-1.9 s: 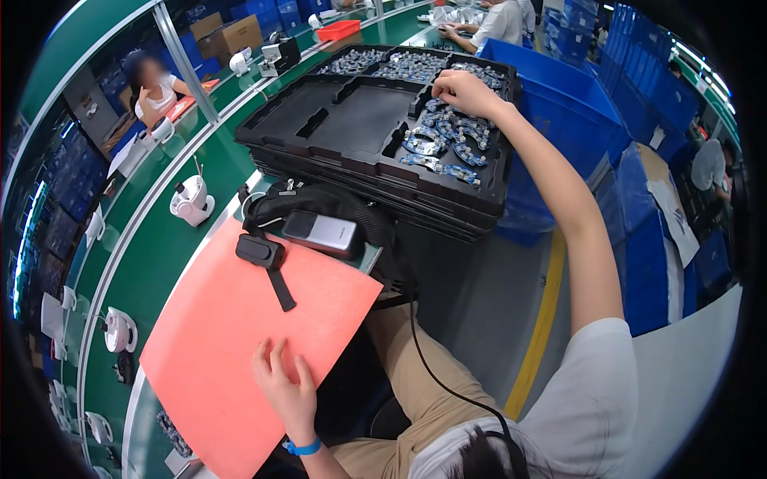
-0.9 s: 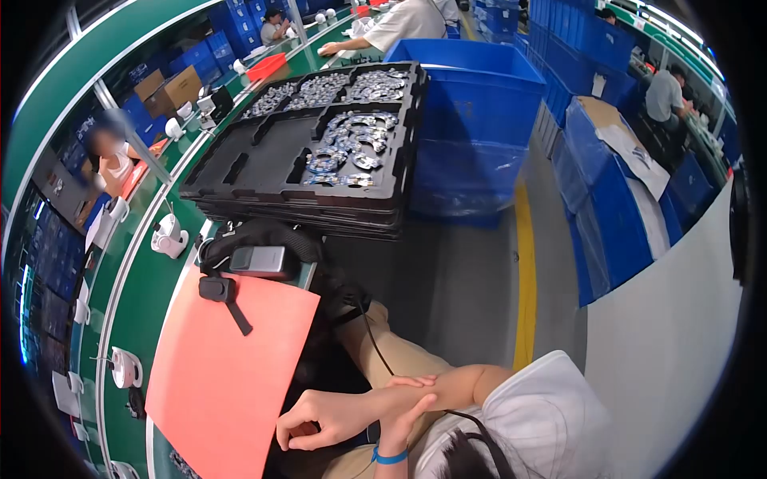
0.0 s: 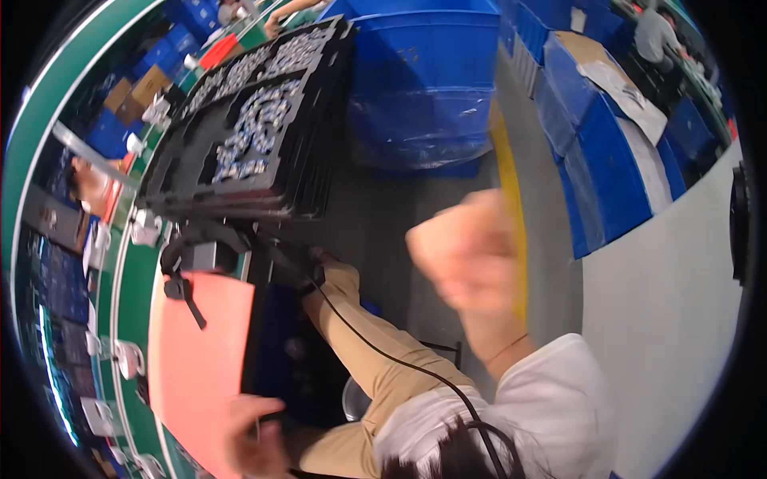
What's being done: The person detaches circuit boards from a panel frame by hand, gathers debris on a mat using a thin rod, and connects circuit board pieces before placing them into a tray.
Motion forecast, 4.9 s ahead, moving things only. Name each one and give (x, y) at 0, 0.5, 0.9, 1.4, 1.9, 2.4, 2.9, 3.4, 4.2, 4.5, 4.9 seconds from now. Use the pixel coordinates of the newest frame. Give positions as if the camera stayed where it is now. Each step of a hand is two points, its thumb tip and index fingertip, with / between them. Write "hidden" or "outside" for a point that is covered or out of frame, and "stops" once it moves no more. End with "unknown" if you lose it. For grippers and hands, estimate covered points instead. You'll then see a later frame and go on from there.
stack of curved blue circuit boards: (175, 445) (175, 445) (175, 445) (175, 445) (153, 450) (189, 427) (218, 406) (218, 433) (207, 396) (218, 401) (219, 404)
curved blue circuit board: hidden hidden hidden hidden hidden hidden hidden (211, 409) (180, 108) (205, 110) (196, 130)

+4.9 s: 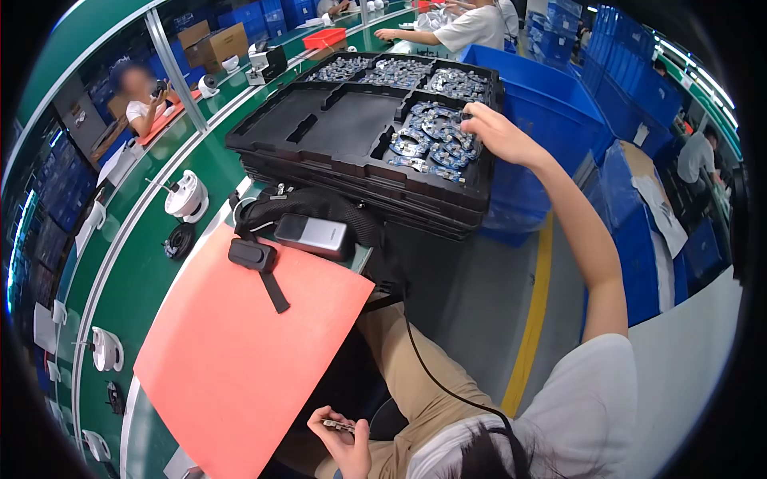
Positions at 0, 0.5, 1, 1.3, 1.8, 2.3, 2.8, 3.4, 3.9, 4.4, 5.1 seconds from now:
stack of curved blue circuit boards: (339, 426) (347, 430) (334, 421) (322, 413) (325, 396) (335, 381) (338, 381) (353, 366) (382, 94) (377, 112) (385, 108)
curved blue circuit board: (465, 117) (393, 98) (390, 121) stops
curved blue circuit board: hidden hidden hidden hidden (334, 375) (369, 105) (365, 109) (373, 112) (373, 112) (373, 112) hidden
left hand: (364, 420)/(329, 405) (374, 424)/(338, 410) (363, 416)/(326, 406) (356, 401)/(321, 402) (318, 406)/(323, 389) (343, 386)/(307, 358) (346, 390)/(320, 371) (358, 378)/(314, 356) (296, 380)/(279, 369) (300, 376)/(287, 366) unknown
right hand: (463, 130)/(462, 123) (399, 102)/(400, 92) (399, 118)/(394, 115) (353, 266)/(350, 259) (364, 384)/(354, 371) (379, 102)/(383, 97) (379, 114)/(381, 110) (368, 371)/(350, 362) (386, 92)/(386, 88) (377, 109)/(378, 104) (390, 106)/(387, 100)

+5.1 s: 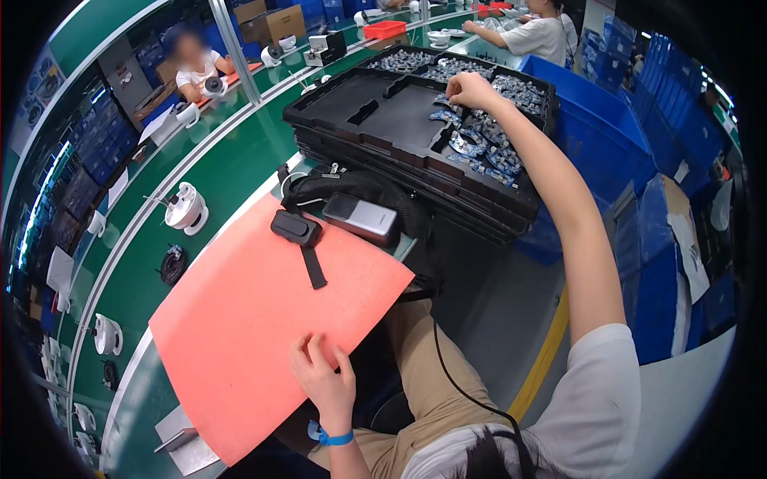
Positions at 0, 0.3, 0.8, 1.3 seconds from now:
stack of curved blue circuit boards: (447, 103) (449, 104) (463, 105) hidden
right hand: (453, 102)/(450, 95) (445, 105)/(444, 99) (455, 108)/(457, 103) (628, 283)/(639, 226)

